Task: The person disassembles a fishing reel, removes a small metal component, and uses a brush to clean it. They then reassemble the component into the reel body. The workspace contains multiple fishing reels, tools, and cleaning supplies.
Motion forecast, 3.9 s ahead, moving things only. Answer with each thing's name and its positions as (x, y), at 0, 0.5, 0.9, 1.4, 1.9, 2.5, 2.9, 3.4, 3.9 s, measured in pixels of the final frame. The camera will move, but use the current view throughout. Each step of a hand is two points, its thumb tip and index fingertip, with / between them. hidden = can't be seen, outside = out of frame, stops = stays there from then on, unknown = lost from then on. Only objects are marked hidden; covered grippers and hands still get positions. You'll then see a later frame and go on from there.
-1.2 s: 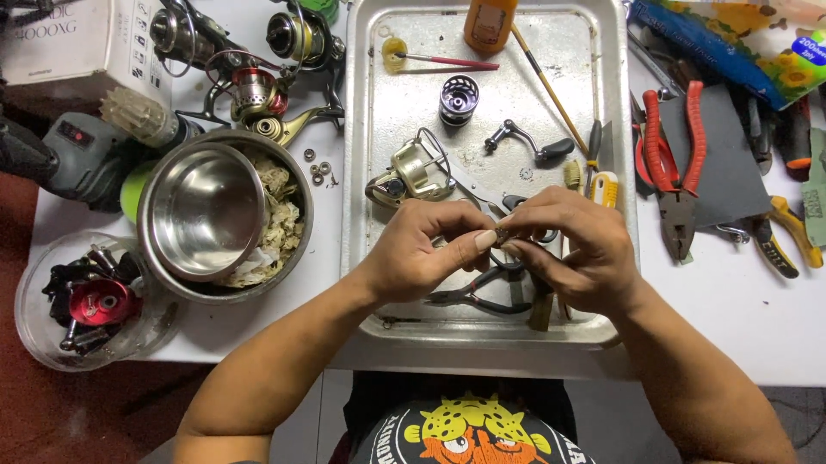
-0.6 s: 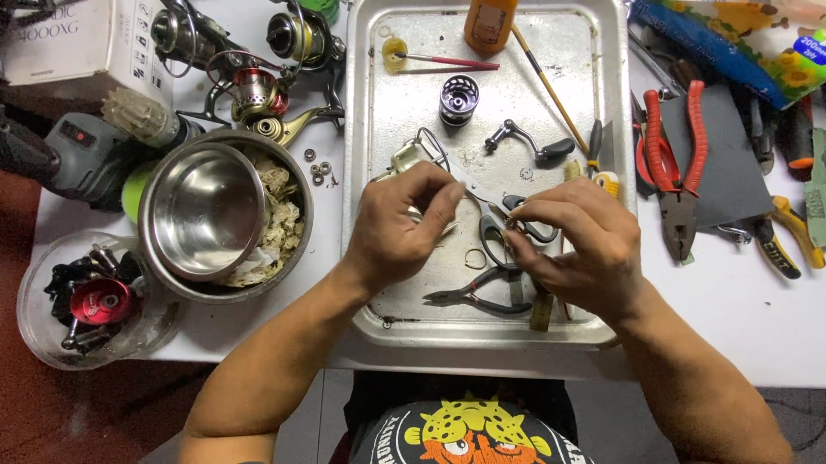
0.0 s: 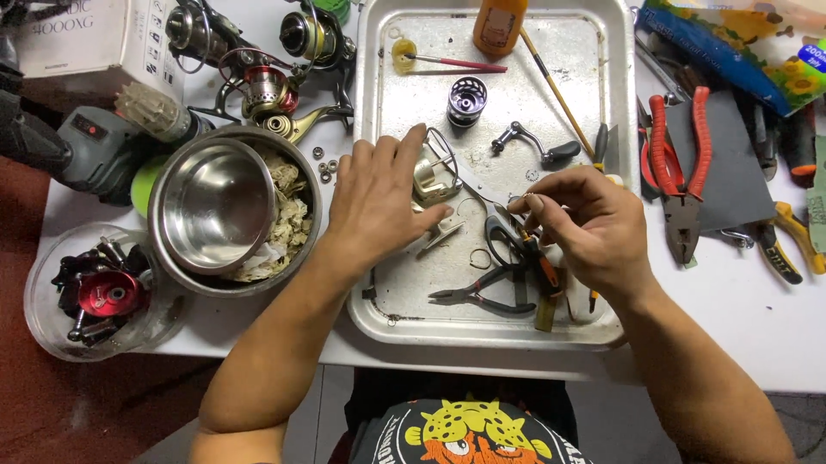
silver-gold fishing reel body: (429, 178) (447, 187) (479, 216) (477, 213) (470, 213) (476, 218) stops
small metal reel component: (520, 202) (532, 187) (528, 191) (524, 188) (513, 191) (520, 195) (521, 199) stops
left hand: (440, 211)/(421, 130) (477, 218)/(455, 135) (509, 258)/(489, 170) (506, 250)/(478, 166) (499, 249)/(475, 166) (499, 262)/(481, 182) (497, 263)/(479, 185) (497, 266)/(480, 185) (508, 265)/(480, 180)
right hand: (532, 201)/(529, 195) (538, 187)/(542, 180) (537, 192)/(537, 181) (533, 195)/(528, 182) (526, 212)/(519, 190) (529, 215)/(522, 194) (528, 221)/(522, 199) (528, 224)/(520, 204) (533, 223)/(527, 205)

